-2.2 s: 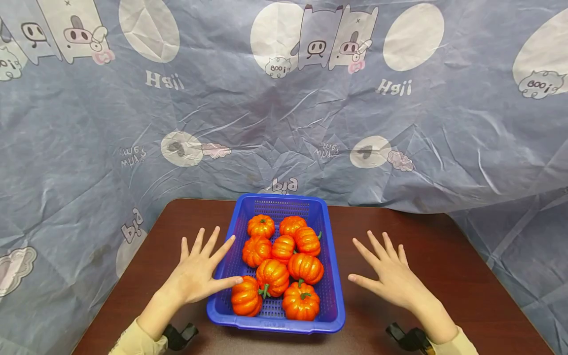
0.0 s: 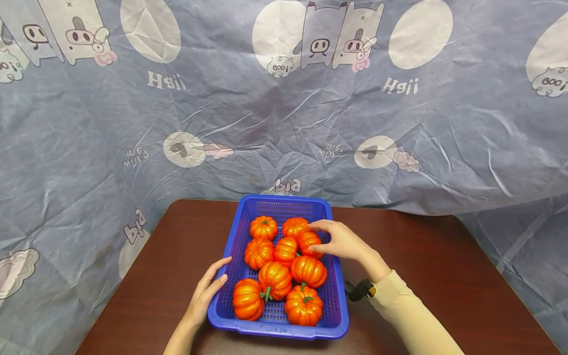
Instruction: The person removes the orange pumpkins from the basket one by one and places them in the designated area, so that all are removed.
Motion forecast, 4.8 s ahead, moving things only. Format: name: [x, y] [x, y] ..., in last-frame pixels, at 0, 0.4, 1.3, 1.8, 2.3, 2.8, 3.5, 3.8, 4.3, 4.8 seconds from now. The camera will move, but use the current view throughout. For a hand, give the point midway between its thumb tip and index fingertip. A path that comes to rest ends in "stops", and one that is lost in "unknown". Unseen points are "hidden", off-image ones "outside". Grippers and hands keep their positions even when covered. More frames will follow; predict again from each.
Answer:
small orange pumpkin: [310, 244] [309, 244] [310, 238] [318, 235] [330, 230] [351, 231] [365, 242] [367, 246] [365, 247] [361, 244]
right hand: [315, 239] [315, 242] [318, 237] [329, 233] [342, 227] [363, 226] [374, 236] [373, 240] stops

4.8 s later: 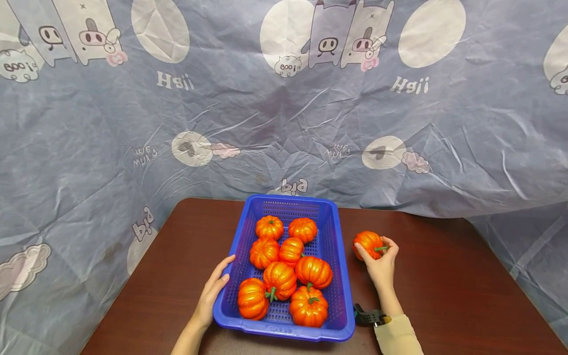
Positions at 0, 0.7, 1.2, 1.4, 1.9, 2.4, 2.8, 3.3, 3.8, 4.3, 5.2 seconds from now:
small orange pumpkin: [313, 272] [313, 272] [313, 272] [313, 272] [313, 272] [313, 272] [313, 272] [313, 272] [312, 271] [313, 269] [340, 243]
right hand: [378, 242] [373, 239] [380, 238] [383, 235] [375, 227] [355, 236] [332, 246] [316, 259] [315, 265] [317, 267] [358, 239]

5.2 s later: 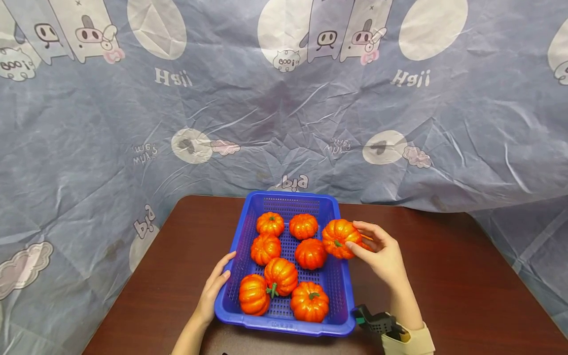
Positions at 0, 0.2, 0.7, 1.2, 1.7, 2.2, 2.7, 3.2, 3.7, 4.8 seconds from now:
small orange pumpkin: [341, 239] [354, 233] [387, 225] [405, 230] [407, 238] [402, 242] [398, 240] stops
right hand: [359, 235] [373, 229] [410, 224] [428, 229] [429, 239] [423, 243] [422, 242] [427, 240] [416, 226] [337, 262]

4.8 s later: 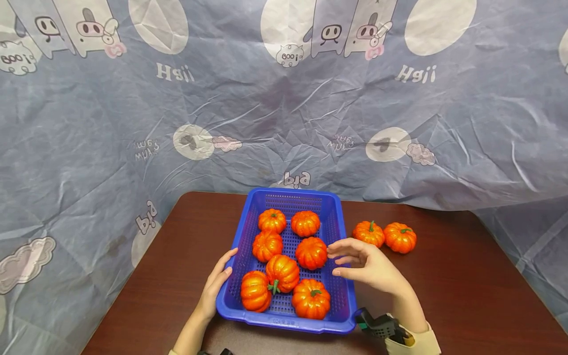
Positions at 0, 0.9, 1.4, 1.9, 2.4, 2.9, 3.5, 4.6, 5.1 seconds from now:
small orange pumpkin: [311, 299] [311, 299] [311, 299] [312, 299] [318, 298] [331, 263] [382, 247] [427, 256] [432, 263]
right hand: [339, 261] [319, 292] [320, 295] [323, 293] [324, 280] [353, 248] [404, 231] [456, 244] [456, 250]

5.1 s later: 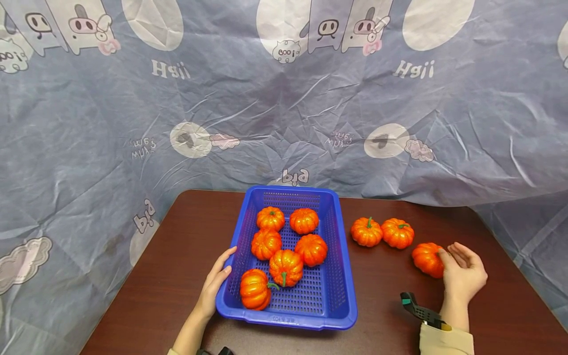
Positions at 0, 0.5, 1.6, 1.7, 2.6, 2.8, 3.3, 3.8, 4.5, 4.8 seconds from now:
small orange pumpkin: [430, 259] [432, 258] [433, 244] [432, 243] stops
right hand: [454, 247] [453, 257] [451, 254] [450, 253] [459, 233] [444, 225] [378, 217] [319, 235] [288, 260] [289, 264]

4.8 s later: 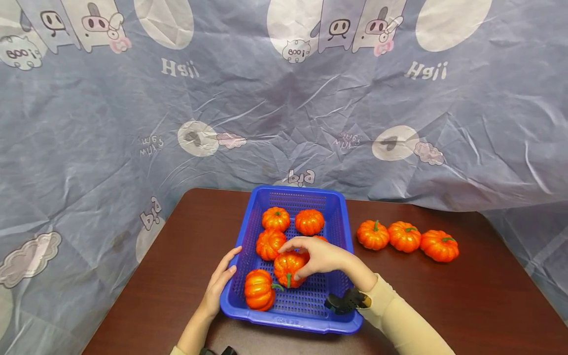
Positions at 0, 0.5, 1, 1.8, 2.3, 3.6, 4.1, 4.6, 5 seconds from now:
small orange pumpkin: [290, 269] [290, 270] [290, 267] [316, 224] [359, 223] [381, 263] stops
right hand: [294, 266] [300, 268] [299, 263] [337, 225] [382, 226] [401, 264] [400, 265] [411, 257] [410, 238]

